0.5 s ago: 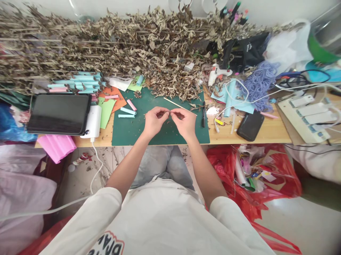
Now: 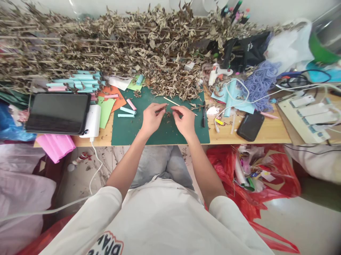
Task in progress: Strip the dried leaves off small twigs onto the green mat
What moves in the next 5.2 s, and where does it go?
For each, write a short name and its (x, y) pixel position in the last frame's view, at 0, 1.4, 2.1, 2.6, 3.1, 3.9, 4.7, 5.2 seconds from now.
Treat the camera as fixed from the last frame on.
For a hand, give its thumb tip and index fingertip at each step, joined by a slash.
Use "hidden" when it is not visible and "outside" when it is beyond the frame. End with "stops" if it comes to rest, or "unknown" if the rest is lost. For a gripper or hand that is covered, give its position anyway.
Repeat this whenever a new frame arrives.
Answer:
left hand: (165, 111)/(168, 105) (169, 114)/(168, 110) (165, 113)/(166, 110) (167, 110)/(167, 108) (167, 111)/(166, 107) (171, 114)/(169, 110) (169, 112)/(168, 110) (168, 115)/(168, 112)

